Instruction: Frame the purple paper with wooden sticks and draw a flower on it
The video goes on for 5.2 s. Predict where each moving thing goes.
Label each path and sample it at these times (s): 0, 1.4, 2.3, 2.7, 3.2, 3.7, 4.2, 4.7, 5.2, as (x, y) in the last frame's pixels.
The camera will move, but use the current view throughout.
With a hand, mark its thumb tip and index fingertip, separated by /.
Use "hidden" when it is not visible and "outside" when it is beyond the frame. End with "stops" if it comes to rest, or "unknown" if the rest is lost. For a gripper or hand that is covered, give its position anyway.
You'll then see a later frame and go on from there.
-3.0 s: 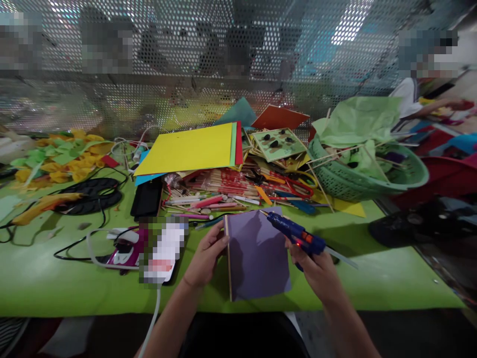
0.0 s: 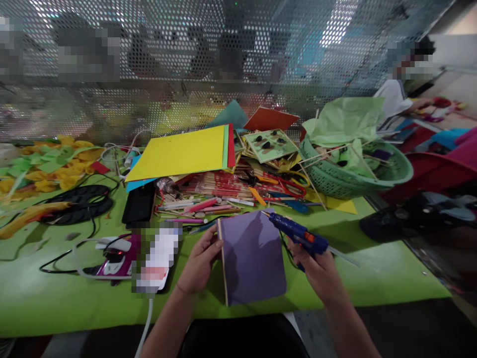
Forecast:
blue hot glue gun: (299, 234) (303, 234) (311, 232) (313, 233) (313, 232) (299, 234) (350, 233) (348, 234) (338, 237)
purple paper with stick edging: (252, 258) (252, 258) (252, 257) (253, 256) (253, 257) (252, 258) (249, 256) (236, 272) (238, 277)
left hand: (223, 240)/(223, 224) (223, 241)/(223, 225) (223, 239)/(222, 224) (224, 239)/(222, 225) (223, 239)/(222, 225) (224, 240)/(223, 224) (221, 235)/(221, 222) (220, 241)/(216, 227) (213, 266)/(221, 252)
right hand: (290, 242)/(289, 247) (294, 242)/(293, 248) (303, 239)/(301, 249) (306, 240)/(301, 249) (305, 238)/(301, 249) (293, 241)/(292, 251) (342, 240)/(330, 240) (342, 239)/(342, 242) (349, 245)/(354, 250)

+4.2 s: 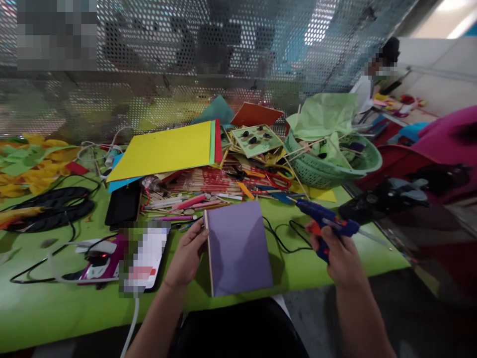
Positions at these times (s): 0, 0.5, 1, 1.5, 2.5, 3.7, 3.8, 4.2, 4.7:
purple paper with stick edging: (238, 248) (226, 264) (229, 268) (238, 268) (237, 275) stops
thin wooden stick: hidden hidden hidden (251, 216) (229, 230) (228, 231) (227, 230) (227, 230) (231, 229)
left hand: (210, 229)/(209, 217) (209, 235)/(205, 223) (203, 261)/(211, 246) (213, 278)/(220, 259) (214, 261)/(219, 249) stops
right hand: (321, 225)/(311, 227) (322, 225)/(322, 229) (329, 230)/(333, 235) (258, 219)/(256, 220) (238, 229)/(241, 229) (236, 228)/(239, 230) (236, 227)/(239, 229) (235, 227)/(238, 228) (251, 220)/(249, 219)

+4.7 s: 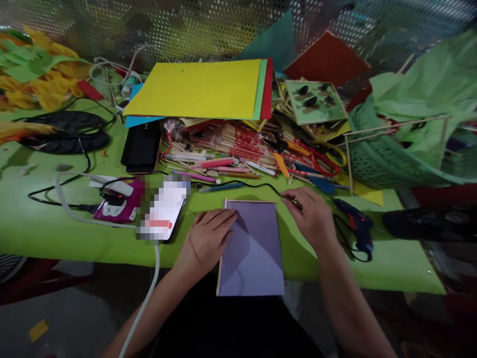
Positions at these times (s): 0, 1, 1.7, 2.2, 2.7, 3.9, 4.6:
left hand: (230, 228)/(240, 217) (234, 218)/(239, 203) (235, 218)/(240, 203) (235, 217)/(240, 203) (216, 207)/(223, 198) (214, 218)/(222, 216) (224, 216)/(231, 201)
right hand: (284, 199)/(281, 197) (276, 215)/(269, 201) (273, 217)/(267, 202) (273, 217)/(265, 202) (271, 215)/(264, 199) (237, 218)/(230, 202) (279, 214)/(272, 201)

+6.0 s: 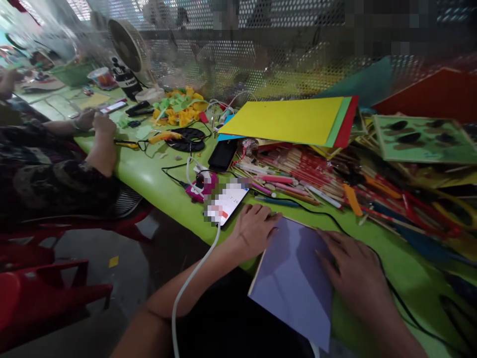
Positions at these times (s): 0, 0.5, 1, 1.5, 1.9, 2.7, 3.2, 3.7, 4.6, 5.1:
purple paper with stick edging: (296, 277) (296, 277) (296, 277) (296, 277) (296, 277) (296, 277) (296, 277) (296, 277) (297, 269) (315, 260)
thin wooden stick: (302, 224) (302, 224) (302, 224) (302, 224) (302, 224) (302, 224) (302, 224) (302, 224) (302, 220) (273, 223)
left hand: (277, 229)/(281, 217) (273, 226)/(283, 215) (274, 226)/(283, 214) (272, 224)/(281, 211) (273, 225)/(282, 213) (273, 225)/(282, 213) (272, 222)/(280, 210) (273, 223)/(281, 211) (273, 224)/(279, 214) (256, 251)/(258, 248)
right hand: (319, 250)/(316, 230) (322, 247)/(320, 226) (318, 247)/(317, 226) (334, 247)/(332, 225) (325, 247)/(323, 229) (325, 248)/(323, 228) (324, 248)/(321, 226) (322, 247)/(320, 225) (318, 334)/(292, 292) (380, 299)/(350, 270)

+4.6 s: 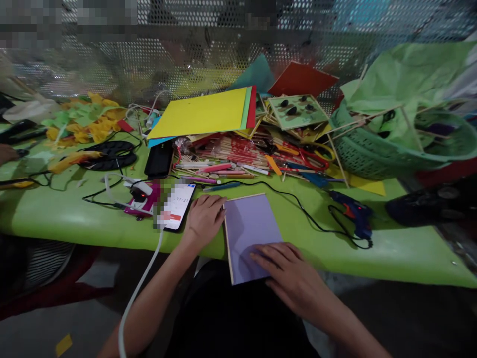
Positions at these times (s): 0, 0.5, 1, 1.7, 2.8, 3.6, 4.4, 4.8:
purple paper with stick edging: (252, 237) (261, 223) (260, 224) (257, 222) stops
thin wooden stick: (246, 197) (225, 209) (225, 223) stops
left hand: (223, 210)/(227, 199) (214, 239)/(216, 236) (220, 233)/(225, 214) (220, 217)/(227, 206) (223, 249)/(227, 234) (220, 250)/(225, 237) (216, 256)/(222, 242) (219, 255)/(229, 244)
right hand: (275, 275)/(250, 256) (301, 228)/(283, 218) (297, 222)/(281, 209) (300, 218)/(292, 207) (236, 224)/(225, 213) (238, 227)/(224, 219) (265, 240)/(247, 224) (284, 259)/(269, 243)

